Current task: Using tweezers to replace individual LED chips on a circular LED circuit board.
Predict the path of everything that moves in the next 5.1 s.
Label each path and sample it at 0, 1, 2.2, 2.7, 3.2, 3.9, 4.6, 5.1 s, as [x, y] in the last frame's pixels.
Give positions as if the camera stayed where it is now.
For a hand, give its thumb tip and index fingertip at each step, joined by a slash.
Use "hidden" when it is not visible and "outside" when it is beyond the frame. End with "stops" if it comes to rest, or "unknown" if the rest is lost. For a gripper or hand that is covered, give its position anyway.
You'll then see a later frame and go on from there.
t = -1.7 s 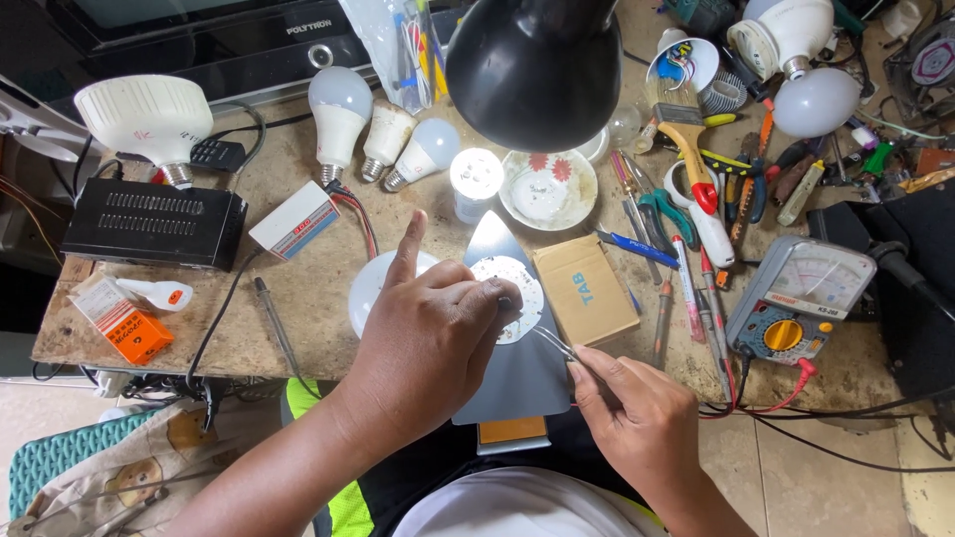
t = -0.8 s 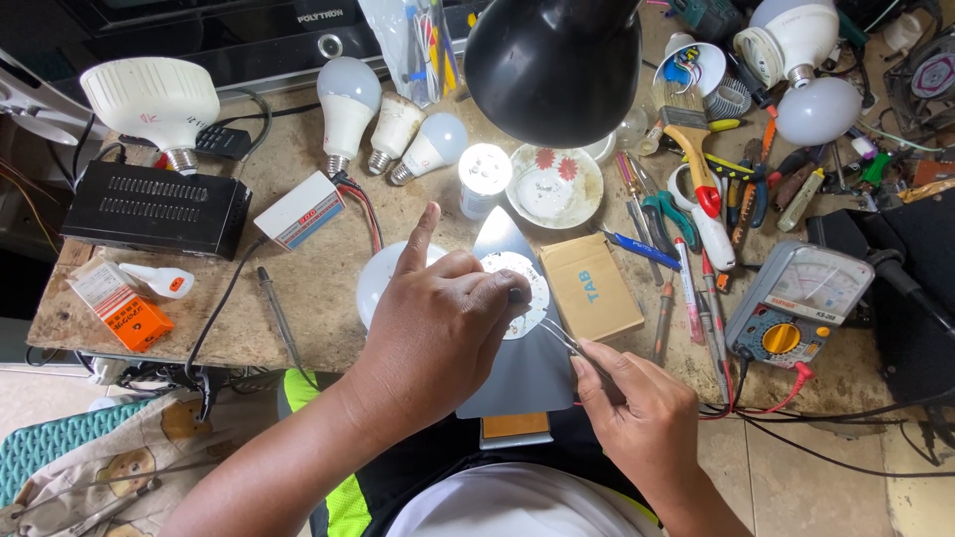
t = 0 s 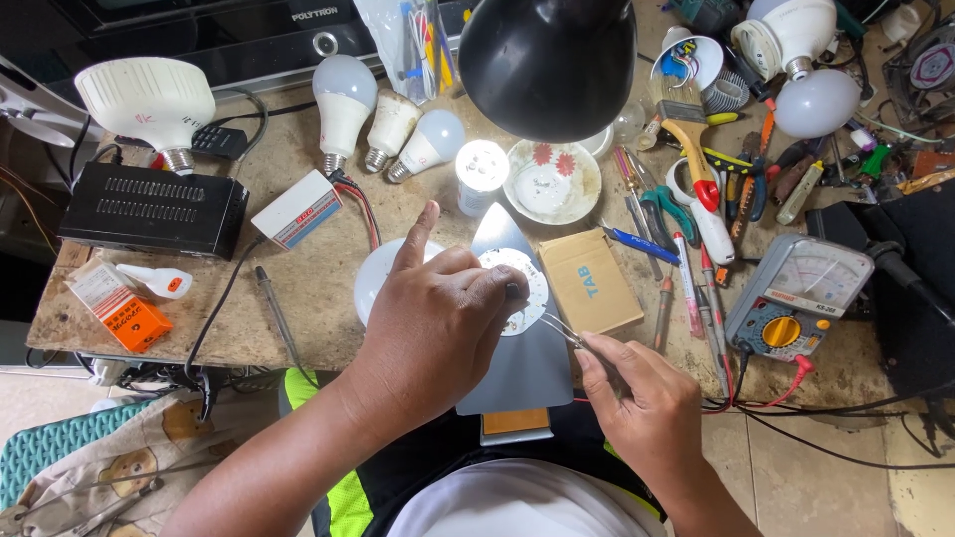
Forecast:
curved silver tweezers: [576, 342] [625, 309] [563, 355] [560, 348] [558, 348] [560, 345] [554, 355] [553, 354]
right hand: [582, 357]/[586, 335] [626, 327]/[633, 309] [563, 369]/[569, 351] [563, 361]/[565, 344] [562, 362]/[562, 346] [565, 361]/[565, 343] [556, 371]/[562, 355] [555, 367]/[561, 354]

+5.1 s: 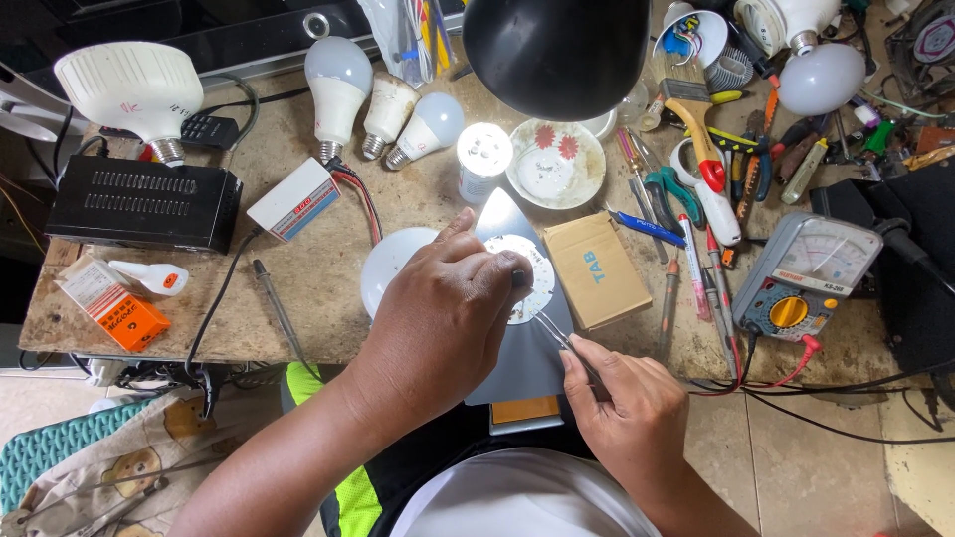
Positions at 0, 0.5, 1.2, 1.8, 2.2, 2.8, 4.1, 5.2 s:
curved silver tweezers: [564, 342] [564, 341] [574, 333] [573, 331] [572, 332] [578, 324] [537, 342] [571, 336]
left hand: [502, 276]/[510, 296] [503, 277]/[511, 297] [499, 280]/[508, 297] [500, 277]/[508, 296] [501, 277]/[510, 294] [499, 279]/[511, 295] [482, 287]/[504, 294] [486, 285]/[502, 297]
right hand: [567, 355]/[573, 342] [565, 354]/[571, 341] [576, 349]/[585, 332] [576, 347]/[581, 332] [577, 346]/[580, 331] [582, 343]/[588, 325] [541, 356]/[542, 337] [575, 350]/[579, 334]

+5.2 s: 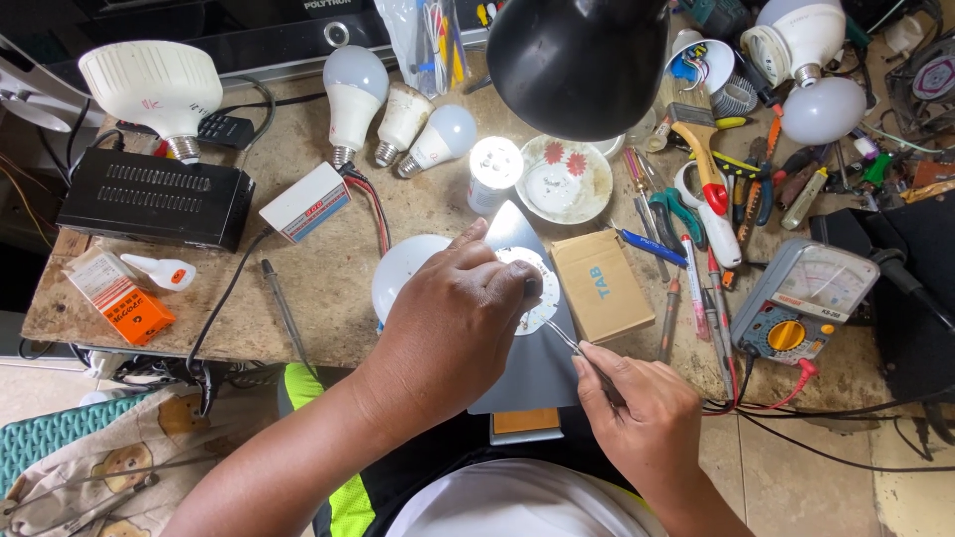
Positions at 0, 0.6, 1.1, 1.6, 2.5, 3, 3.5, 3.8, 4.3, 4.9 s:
left hand: [498, 295]/[513, 308] [522, 281]/[523, 298] [535, 288]/[528, 300] [522, 283]/[524, 300] [515, 283]/[518, 304] [519, 279]/[521, 300] [523, 278]/[525, 298] [521, 276]/[522, 299] [534, 282]/[530, 292] [533, 281]/[527, 295]

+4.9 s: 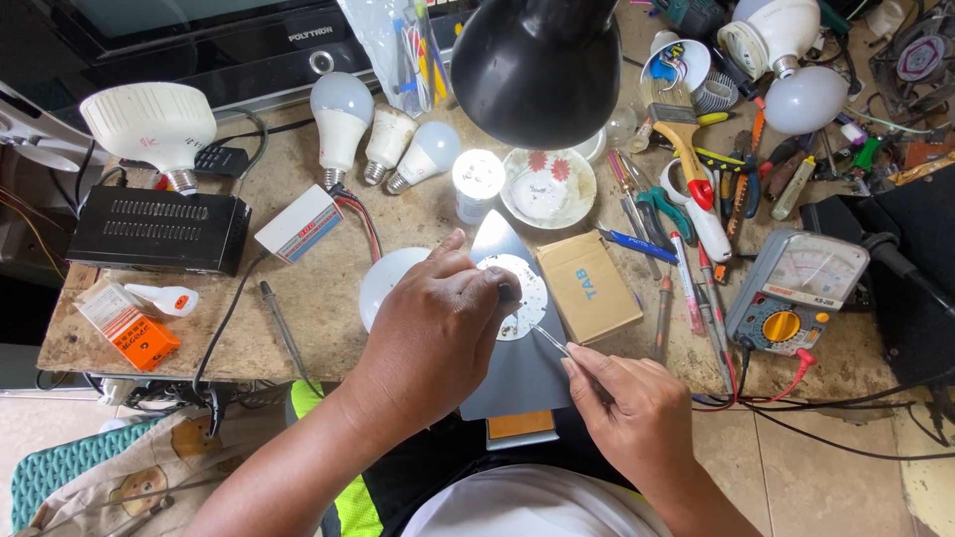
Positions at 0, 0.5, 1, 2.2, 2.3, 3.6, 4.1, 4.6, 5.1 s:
curved silver tweezers: [566, 352] [559, 356] [558, 356] [555, 356] [554, 357] [673, 296] [656, 321] [590, 332] [585, 332]
dark straight tweezers: [507, 292] [506, 292] [506, 291] [481, 284] [482, 284] [245, 396] [457, 434] [471, 395] [469, 377]
left hand: [505, 290]/[502, 303] [500, 287]/[499, 303] [500, 290]/[502, 303] [482, 282]/[484, 284] [482, 284]/[485, 285] [232, 417]/[230, 413] [435, 478]/[427, 485] [469, 417]/[468, 406] [472, 395]/[472, 387]
right hand: [571, 367]/[570, 351] [561, 370]/[566, 353] [560, 369]/[563, 353] [558, 368]/[561, 350] [556, 371]/[561, 351] [672, 318]/[676, 307] [659, 342]/[665, 318] [601, 350]/[602, 328] [595, 350]/[594, 329]

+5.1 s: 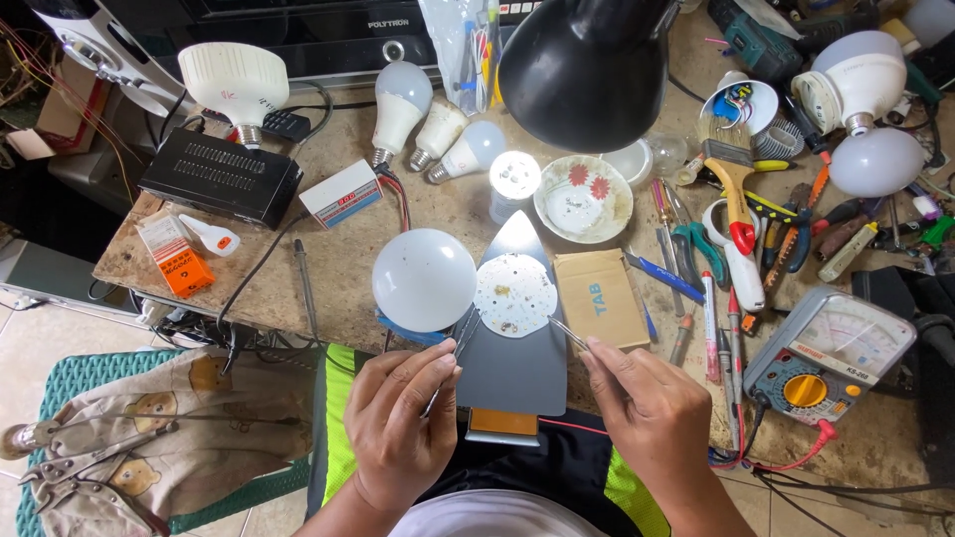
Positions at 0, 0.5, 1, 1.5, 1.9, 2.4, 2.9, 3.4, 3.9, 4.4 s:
curved silver tweezers: [582, 343] [580, 344] [579, 348] [576, 351] [576, 351] [572, 349] [570, 348] [563, 348] stops
dark straight tweezers: [454, 355] [455, 352] [458, 355] [472, 369] [469, 366] [463, 359] [470, 343] stops
left hand: [453, 373]/[454, 365] [450, 377]/[456, 362] [453, 385]/[458, 366] [465, 389]/[470, 376] [467, 381]/[468, 370] [457, 376]/[461, 365] [470, 355]/[468, 338] stops
right hand: [588, 362]/[591, 342] [586, 365]/[590, 342] [588, 368]/[593, 345] [583, 372]/[588, 349] [583, 370]/[588, 348] [579, 369]/[584, 346] [572, 367]/[579, 343] [565, 367]/[572, 345] stops

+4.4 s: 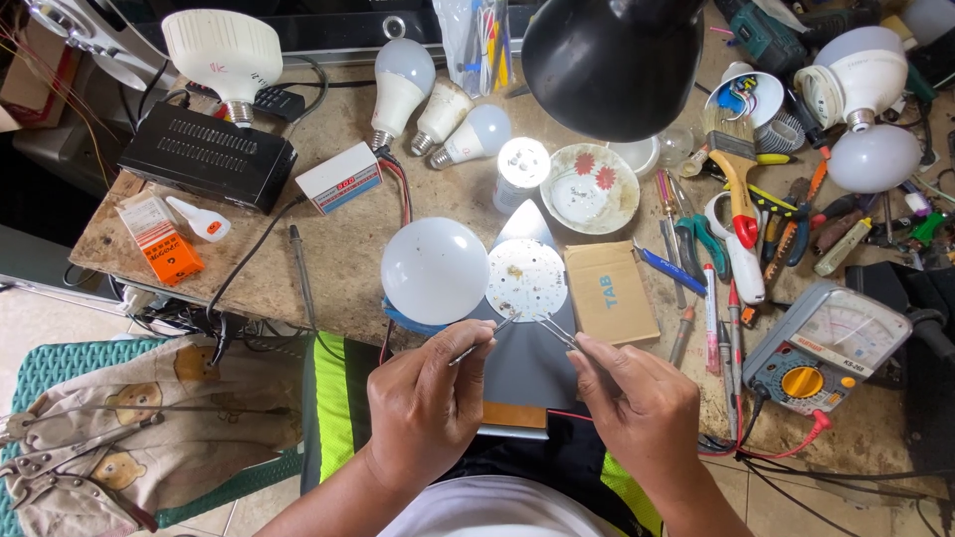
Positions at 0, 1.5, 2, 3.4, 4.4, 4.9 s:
curved silver tweezers: [571, 342] [564, 340] [564, 347] [536, 347] [550, 344] [551, 345]
right hand: [574, 362]/[580, 336] [569, 359]/[572, 336] [568, 367]/[579, 347] [535, 362]/[549, 347] [551, 362]/[564, 350] [551, 362]/[561, 348]

